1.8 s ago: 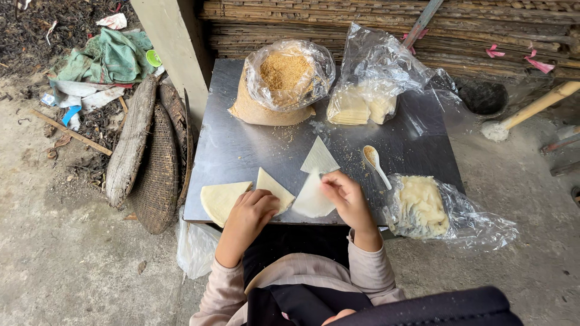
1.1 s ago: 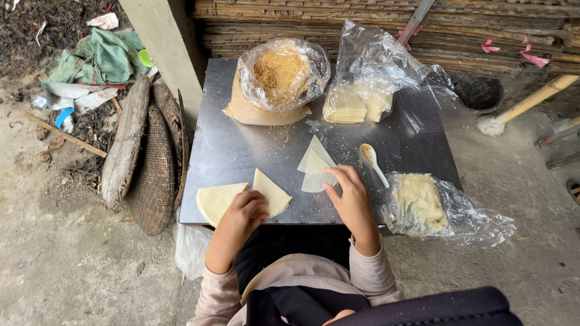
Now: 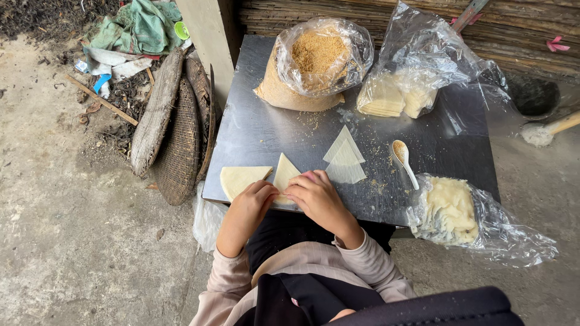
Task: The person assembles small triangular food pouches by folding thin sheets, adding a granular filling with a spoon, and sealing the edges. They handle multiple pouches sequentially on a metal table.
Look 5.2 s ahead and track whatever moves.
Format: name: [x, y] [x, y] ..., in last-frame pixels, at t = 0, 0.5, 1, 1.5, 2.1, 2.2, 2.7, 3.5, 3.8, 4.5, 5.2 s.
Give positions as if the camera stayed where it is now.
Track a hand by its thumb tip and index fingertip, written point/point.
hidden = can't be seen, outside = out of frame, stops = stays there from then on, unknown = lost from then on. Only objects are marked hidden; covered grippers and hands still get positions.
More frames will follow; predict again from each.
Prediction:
thin triangular pastry sheet: hidden hidden [289, 185] [360, 155] [333, 194] [342, 183] [345, 170] [346, 178] stops
thin triangular pastry sheet: hidden hidden hidden hidden [328, 192] [326, 190] [308, 191] [312, 209] [345, 203] [357, 197] [354, 195]
left hand: [274, 198]/[275, 193] [278, 199]/[277, 190] [293, 194]/[294, 182] [288, 192]/[290, 187] [313, 198]/[309, 189] [305, 196]/[303, 190] [293, 194]/[289, 191] [306, 204]/[305, 206] [330, 215]/[328, 199] [329, 208]/[336, 201] [334, 211]/[335, 203]
right hand: [288, 197]/[286, 192] [292, 191]/[290, 188] [303, 178]/[297, 178] [375, 154]/[368, 149] [344, 178]/[336, 180] [352, 169]/[345, 168] [345, 180]/[343, 173] [330, 229]/[337, 201] [343, 201]/[348, 196] [358, 192]/[368, 184] [351, 212]/[351, 206]

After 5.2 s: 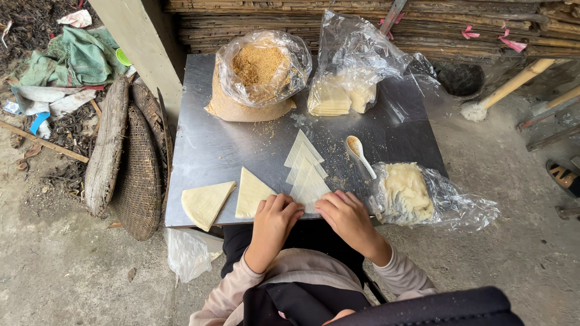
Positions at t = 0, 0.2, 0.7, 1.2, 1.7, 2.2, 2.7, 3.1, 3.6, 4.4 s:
thin triangular pastry wrapper: hidden hidden hidden [256, 187] [255, 190] [254, 189] [193, 185] [296, 221] [311, 198] [316, 204]
left hand: [301, 212]/[301, 204] [301, 212]/[298, 208] [299, 213]/[297, 209] [269, 215]/[264, 205] [258, 207]/[255, 200] [244, 191]/[241, 188] [196, 188]/[187, 179] [291, 216]/[295, 209] [303, 216]/[304, 207] [304, 220]/[306, 212]
right hand: [318, 210]/[317, 205] [317, 210]/[317, 205] [318, 216]/[317, 210] [320, 219]/[319, 212] [315, 219]/[315, 213] [302, 220]/[300, 209] [261, 226]/[251, 205] [308, 214]/[297, 200] [331, 210]/[328, 202] [344, 216]/[335, 206]

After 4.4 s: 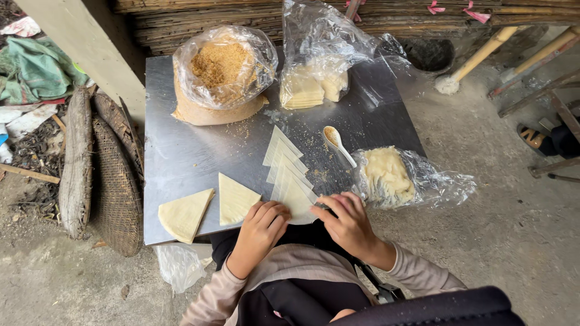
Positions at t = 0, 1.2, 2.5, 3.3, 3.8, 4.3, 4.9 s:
left hand: [286, 224]/[287, 216] [291, 212]/[287, 193] [294, 211]/[272, 184] stops
right hand: [326, 213]/[316, 205] [381, 190]/[375, 175] [311, 201]/[289, 183] [311, 185]/[289, 166] [311, 185]/[277, 178] [305, 170]/[287, 151] [303, 174]/[287, 152]

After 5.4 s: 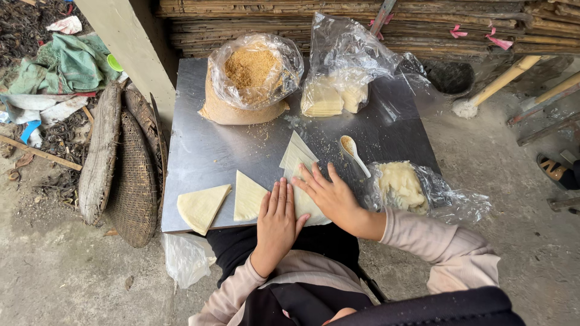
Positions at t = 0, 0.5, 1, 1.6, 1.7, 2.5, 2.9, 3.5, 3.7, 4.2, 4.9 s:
white plastic spoon: [353, 154] [353, 154] [353, 154] [353, 154] [353, 154] [353, 154] [353, 154] [350, 151] [355, 153] [330, 83] [261, 73]
left hand: [309, 215]/[287, 186] [308, 215]/[288, 186] [295, 184]/[288, 172] [290, 179]/[283, 166] [291, 179]/[284, 166] [290, 180]/[283, 166] [290, 181]/[283, 165] [292, 182]/[284, 165] [293, 184]/[287, 166] [301, 230]/[308, 217] [307, 233]/[305, 227]
right hand: [313, 195]/[293, 175] [319, 171]/[297, 153] [324, 163]/[292, 149] [310, 164]/[295, 146] [309, 162]/[292, 142] [310, 146]/[298, 128] [307, 155]/[303, 137] [350, 163]/[358, 152] [359, 165]/[362, 154] [345, 93]/[342, 84] [265, 72]/[259, 73]

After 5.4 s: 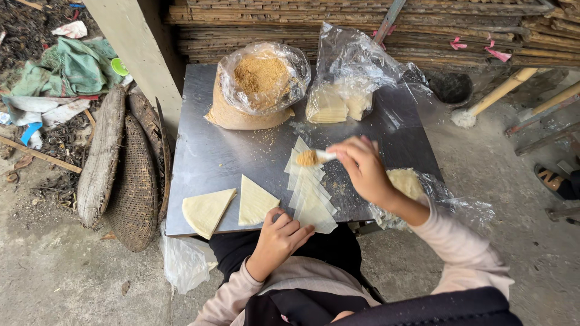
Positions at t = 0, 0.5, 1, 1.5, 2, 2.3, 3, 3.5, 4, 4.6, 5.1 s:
white plastic spoon: [318, 158] [325, 213] [324, 213] [327, 211] [340, 196] [351, 175] stops
left hand: [310, 235]/[310, 228] [310, 233]/[311, 226] [310, 234]/[311, 226] [310, 234]/[311, 226] [310, 234]/[312, 226] [311, 234]/[314, 226] [310, 236]/[313, 227] [312, 234]/[312, 221] [309, 226]/[306, 220] [307, 216]/[306, 208] [308, 218]/[309, 212]
right hand: [338, 155]/[331, 153] [339, 215]/[333, 208] [343, 215]/[336, 208] [345, 214]/[338, 206] [354, 200]/[351, 194] [363, 190]/[364, 179] [329, 239]/[326, 222] [320, 239]/[322, 217] [317, 227]/[317, 216] [313, 212]/[316, 207] [314, 219]/[314, 211]

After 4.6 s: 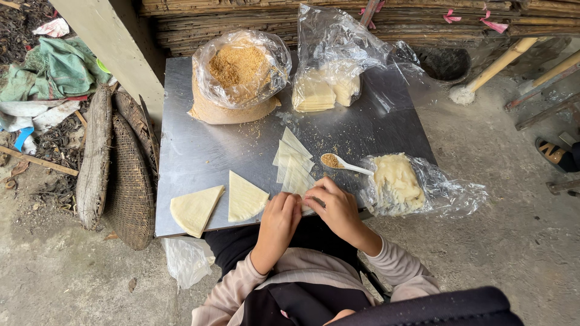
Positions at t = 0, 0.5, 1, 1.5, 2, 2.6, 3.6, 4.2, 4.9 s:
thin triangular pastry wrapper: [304, 206] [302, 206] [302, 204] [301, 201] [302, 196] [299, 192] [296, 188] hidden hidden
left hand: [299, 206]/[297, 199] [301, 209]/[301, 203] [296, 211]/[300, 202] [297, 209]/[298, 202] [298, 205]/[299, 197] [292, 201]/[297, 189] [294, 204]/[291, 197] [292, 225]/[292, 212] [267, 224]/[259, 206]
right hand: [306, 201]/[308, 196] [306, 209]/[306, 201] [306, 207]/[304, 198] [306, 204]/[306, 197] [307, 198]/[302, 191] [305, 196]/[302, 188] [309, 191]/[298, 179] [293, 182]/[298, 153] [289, 190]/[289, 178]

